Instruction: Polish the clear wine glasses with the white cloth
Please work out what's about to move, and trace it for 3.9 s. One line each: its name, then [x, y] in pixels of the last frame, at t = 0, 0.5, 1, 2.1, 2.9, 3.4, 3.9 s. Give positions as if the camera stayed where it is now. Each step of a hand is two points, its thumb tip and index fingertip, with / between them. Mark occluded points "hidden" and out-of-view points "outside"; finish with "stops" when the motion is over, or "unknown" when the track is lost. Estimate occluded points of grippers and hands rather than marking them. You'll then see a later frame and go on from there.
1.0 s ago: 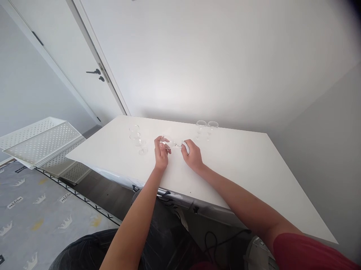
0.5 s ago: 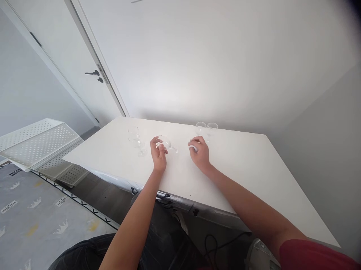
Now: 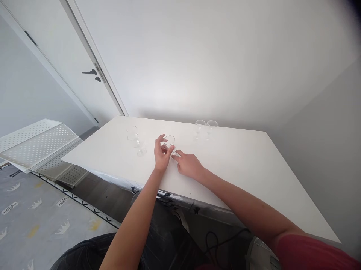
clear wine glass: [170, 145] [191, 139] [212, 136] stops
clear wine glass: [136, 143] [136, 143] [136, 143] [136, 143] [136, 143] [137, 144] [156, 146]
left hand: [173, 146]/[165, 136] [165, 143]/[167, 142] [166, 142]/[168, 144] [171, 149]/[174, 148] [133, 152]/[131, 151] [131, 148]/[136, 143] [166, 145]/[162, 139]
right hand: [180, 164]/[173, 157] [191, 164]/[189, 151] [203, 162]/[202, 151] [185, 148]/[184, 146] [180, 152]/[177, 148] [179, 151]/[178, 145] [180, 149]/[181, 145]

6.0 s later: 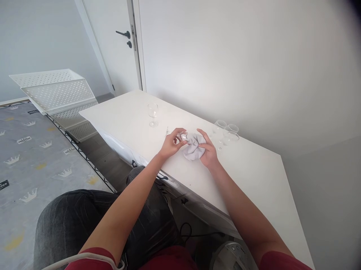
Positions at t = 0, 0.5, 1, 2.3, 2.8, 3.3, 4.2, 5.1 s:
white cloth: [193, 147] [195, 145] [205, 141] [197, 145] [199, 136] [196, 147] [192, 144] [181, 152]
clear wine glass: [179, 137] [181, 138] [186, 133] [189, 137] [189, 137] [193, 137] [193, 136] [178, 139]
left hand: [188, 141]/[186, 132] [189, 141]/[186, 129] [186, 137]/[178, 121] [188, 140]/[186, 142] [188, 139]/[186, 142] [189, 147]/[186, 152] [189, 142]/[185, 150] [181, 133]/[179, 130]
right hand: [198, 144]/[198, 129] [193, 141]/[196, 134] [205, 137]/[209, 134] [206, 137]/[198, 132] [195, 144]/[198, 129] [200, 139]/[216, 126] [193, 142]/[189, 136] [183, 148]/[181, 146]

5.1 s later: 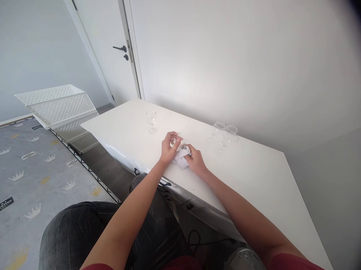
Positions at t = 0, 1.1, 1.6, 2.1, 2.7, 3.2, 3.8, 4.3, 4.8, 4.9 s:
white cloth: [182, 157] [192, 153] [194, 151] [191, 151] [190, 150] [195, 153] hidden hidden hidden hidden
clear wine glass: [178, 144] [181, 145] [184, 142] [183, 142] [180, 141] [177, 138] [181, 141] [189, 138] [211, 137] [211, 137]
right hand: [184, 153]/[181, 151] [196, 141]/[192, 144] [200, 140]/[192, 140] [196, 142]/[192, 144] [184, 149]/[188, 145] [191, 150]/[191, 154] [187, 164]/[179, 155] [190, 164]/[185, 154] [198, 159]/[201, 149] [199, 158]/[201, 149]

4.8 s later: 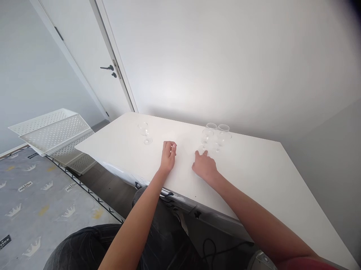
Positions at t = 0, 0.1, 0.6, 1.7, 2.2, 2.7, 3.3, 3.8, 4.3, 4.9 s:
white cloth: hidden hidden hidden [180, 155] [187, 158] [186, 151] [183, 150] [181, 149] [182, 150] [191, 147]
clear wine glass: [144, 132] [144, 132] [144, 132] [146, 132] [160, 141] [165, 142] [171, 147] [171, 147] [172, 149] [179, 146]
left hand: [174, 144]/[177, 148] [174, 144]/[177, 148] [173, 145]/[177, 148] [141, 132]/[145, 130] [163, 140]/[162, 136] [170, 145]/[169, 138] [178, 155]/[177, 145] [178, 154]/[174, 145] [178, 153]/[177, 147] [176, 153]/[181, 149]
right hand: [197, 163]/[198, 152] [197, 162]/[198, 152] [199, 162]/[201, 150] [187, 157]/[181, 146] [191, 148]/[189, 148] [183, 153]/[182, 153] [185, 150]/[183, 141] [181, 153]/[178, 142] [182, 153]/[181, 146] [186, 149]/[189, 144]

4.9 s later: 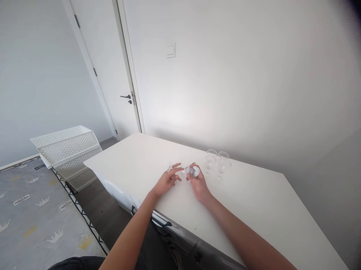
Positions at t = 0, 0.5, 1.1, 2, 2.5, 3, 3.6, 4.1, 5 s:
white cloth: [192, 172] [193, 171] [200, 168] [191, 176] [186, 180] [179, 185] [183, 190] [180, 185] [190, 180]
clear wine glass: [182, 170] [181, 169] [180, 164] [186, 176] [186, 173] [179, 175] [173, 174] [172, 176] [174, 172]
left hand: [178, 176]/[183, 172] [175, 171]/[175, 169] [174, 169]/[171, 174] [181, 178]/[180, 181] [182, 180]/[178, 186] [182, 186]/[181, 186] [169, 171]/[175, 163] [171, 172]/[171, 169] [174, 175]/[173, 168]
right hand: [188, 173]/[191, 168] [188, 173]/[190, 169] [205, 175]/[205, 165] unknown

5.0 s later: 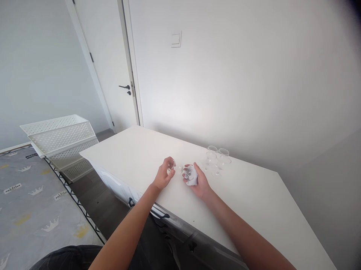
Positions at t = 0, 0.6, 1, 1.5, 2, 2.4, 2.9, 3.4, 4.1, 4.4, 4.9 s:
white cloth: [190, 175] [192, 175] [186, 180] hidden hidden hidden hidden [179, 190] [190, 203] stops
clear wine glass: [174, 166] [174, 170] [172, 166] [177, 165] [190, 165] [222, 172] stops
left hand: [174, 169]/[174, 162] [170, 164]/[173, 165] [173, 164]/[170, 160] [178, 169]/[170, 158] [179, 167]/[175, 160] [176, 163]/[176, 162] [175, 162]/[174, 167] [175, 168]/[172, 176] [175, 168]/[171, 175] [175, 168]/[171, 175] [192, 170]/[193, 163]
right hand: [193, 163]/[187, 168] [192, 165]/[189, 171] [184, 181]/[180, 179] [181, 187]/[178, 176] [187, 194]/[185, 178] [204, 196]/[203, 185] [191, 187]/[192, 188] [171, 191]/[176, 195] [185, 211]/[190, 212] stops

